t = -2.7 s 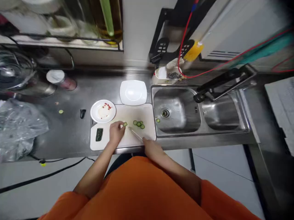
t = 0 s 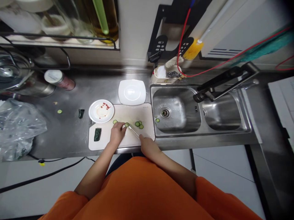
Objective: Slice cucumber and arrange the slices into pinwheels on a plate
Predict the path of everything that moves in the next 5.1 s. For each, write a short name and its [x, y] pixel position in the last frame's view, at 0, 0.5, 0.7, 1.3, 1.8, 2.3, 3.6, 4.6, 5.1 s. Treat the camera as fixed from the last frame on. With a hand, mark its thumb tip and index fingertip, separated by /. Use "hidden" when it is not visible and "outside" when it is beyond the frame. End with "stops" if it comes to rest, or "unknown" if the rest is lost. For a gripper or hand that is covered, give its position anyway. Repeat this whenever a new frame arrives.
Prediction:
kitchen knife with black handle: [135, 133] [134, 132] [135, 133] [138, 136] [139, 136] [140, 137] [135, 132] [138, 136] [139, 136]
cucumber slice: [127, 125] [127, 124] [127, 125] [116, 122] [115, 122] [115, 122] [115, 122] [115, 122] hidden
cucumber slice: hidden hidden hidden hidden hidden [137, 124] [127, 125] [128, 124] [116, 122]
left hand: [125, 127]/[126, 124] [125, 127]/[126, 124] [125, 126]/[125, 124] [115, 122]/[114, 122] [130, 123]/[129, 119] [135, 125]/[136, 125] [124, 127]/[125, 124] [125, 126]/[126, 126] [113, 123]/[113, 123]
right hand: [145, 144]/[141, 140] [143, 144]/[139, 140] [146, 146]/[141, 141] [151, 149]/[145, 145] [151, 148]/[146, 145] [151, 149]/[145, 145] [145, 143]/[141, 139] [151, 150]/[145, 145] [152, 150]/[146, 145]

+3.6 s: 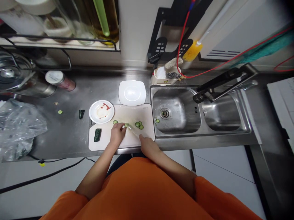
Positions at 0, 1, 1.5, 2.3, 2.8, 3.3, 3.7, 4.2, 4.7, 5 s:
kitchen knife with black handle: [135, 133] [138, 136] [139, 136] [140, 137] [139, 136] [135, 133] [134, 132] [133, 131] [137, 135] [137, 135]
cucumber slice: [127, 125] [128, 125] [116, 123] stops
cucumber slice: hidden hidden hidden [138, 125] [128, 124] stops
left hand: [124, 127]/[125, 124] [125, 126]/[126, 127] [113, 124]/[113, 123] [136, 126]/[136, 125] [128, 124]/[127, 124] [125, 127]/[124, 125] stops
right hand: [145, 144]/[141, 139] [151, 151]/[145, 146] [152, 150]/[146, 146] [151, 149]/[146, 145] [151, 150]/[146, 145] [147, 145]/[142, 141] [144, 143]/[140, 139] [143, 143]/[138, 140] [149, 148]/[144, 144] [149, 148]/[144, 144]

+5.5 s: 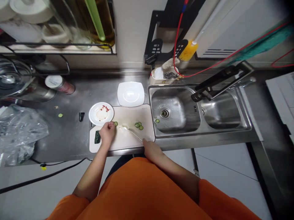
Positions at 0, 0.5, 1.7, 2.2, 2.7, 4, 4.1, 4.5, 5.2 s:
cucumber slice: hidden hidden [137, 125] [125, 125] [125, 125] [119, 124] [116, 124] stops
left hand: [114, 124]/[114, 124] [125, 123]/[125, 121] [135, 126]/[134, 125] [123, 126]/[123, 124] [123, 128]/[123, 125] [118, 124]/[117, 125] [115, 124]/[114, 125] [116, 123]/[116, 123] [139, 125]/[139, 125]
right hand: [149, 148]/[144, 145] [149, 149]/[144, 145] [149, 147]/[144, 144] [149, 148]/[144, 144] [144, 144]/[140, 140] [149, 149]/[144, 144] stops

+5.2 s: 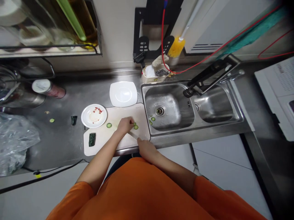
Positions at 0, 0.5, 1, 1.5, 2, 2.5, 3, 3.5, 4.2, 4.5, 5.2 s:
kitchen knife with black handle: [133, 135] [131, 134] [130, 133] [127, 131] [126, 132] [130, 135] [131, 135] [132, 136] [132, 134] [133, 133] [128, 130]
cucumber slice: [135, 123] [120, 126] [119, 126] [119, 125] [119, 125] [118, 125] [109, 125] stops
cucumber slice: [130, 124] [130, 124] [130, 124] [130, 124] [130, 124] [130, 124] [130, 124] [131, 124] [121, 124] stops
left hand: [133, 124]/[133, 124] [118, 125]/[119, 125] [119, 128]/[118, 125] [118, 128]/[118, 125] [118, 128]/[118, 124] [116, 126]/[116, 127] [107, 126]/[107, 126] [130, 125]/[132, 122] [121, 124]/[122, 125] [119, 123]/[123, 123] [119, 127]/[118, 124]
right hand: [144, 148]/[139, 143] [144, 146]/[139, 142] [142, 144]/[137, 141] [137, 142]/[133, 138] [136, 142]/[133, 139] [143, 146]/[138, 142] [142, 145]/[138, 141] [143, 147]/[139, 143] [144, 146]/[139, 143] [144, 144]/[140, 141] [139, 140]/[135, 137]

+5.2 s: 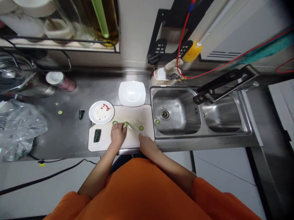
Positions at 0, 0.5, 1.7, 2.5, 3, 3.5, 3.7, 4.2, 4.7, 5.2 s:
kitchen knife with black handle: [134, 130] [134, 130] [138, 137] [139, 137] [142, 139] [142, 138] [140, 136] [138, 132] [134, 130] [134, 130]
cucumber slice: [126, 123] [126, 123] [129, 126] [120, 125] [115, 123] stops
cucumber slice: [141, 128] [141, 128] [141, 128] [141, 128] [142, 128] [141, 128] [131, 121] [127, 123] stops
left hand: [125, 126]/[124, 124] [125, 126]/[125, 123] [126, 127]/[128, 127] [126, 122]/[126, 119] [141, 127]/[141, 127] [140, 128]/[141, 128] [132, 123]/[132, 123] [125, 124]/[126, 124] stops
right hand: [144, 142]/[140, 138] [143, 142]/[139, 138] [151, 151]/[146, 146] [151, 151]/[146, 146] [150, 150]/[146, 147] [150, 148]/[146, 145] [151, 149]/[146, 145] [149, 145]/[145, 140] [143, 142]/[139, 134] [142, 142]/[138, 137]

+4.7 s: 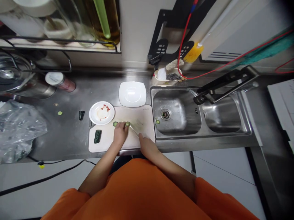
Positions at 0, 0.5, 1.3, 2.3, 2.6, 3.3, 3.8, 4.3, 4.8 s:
kitchen knife with black handle: [135, 131] [134, 131] [138, 136] [147, 127] [151, 122] [151, 120] [152, 127] stops
white square plate: [133, 94] [133, 94] [133, 94] [133, 94] [133, 94] [133, 94] [133, 94] [135, 104] [135, 117]
cucumber slice: [128, 123] [128, 124] [128, 125] [116, 124] [116, 124] hidden hidden hidden [117, 124]
left hand: [127, 126]/[127, 123] [127, 126]/[127, 123] [127, 126]/[127, 126] [116, 125]/[115, 125] [117, 126]/[117, 126] [124, 116]/[121, 113] [125, 104]/[122, 102] [125, 115]/[122, 114] [126, 128]/[123, 128]
right hand: [144, 142]/[140, 135] [143, 142]/[139, 138] [150, 149]/[144, 143] [152, 145]/[148, 134] [152, 139]/[149, 128] [150, 133]/[149, 127] [147, 97]/[146, 95] [150, 106]/[148, 105] [150, 119]/[150, 117]

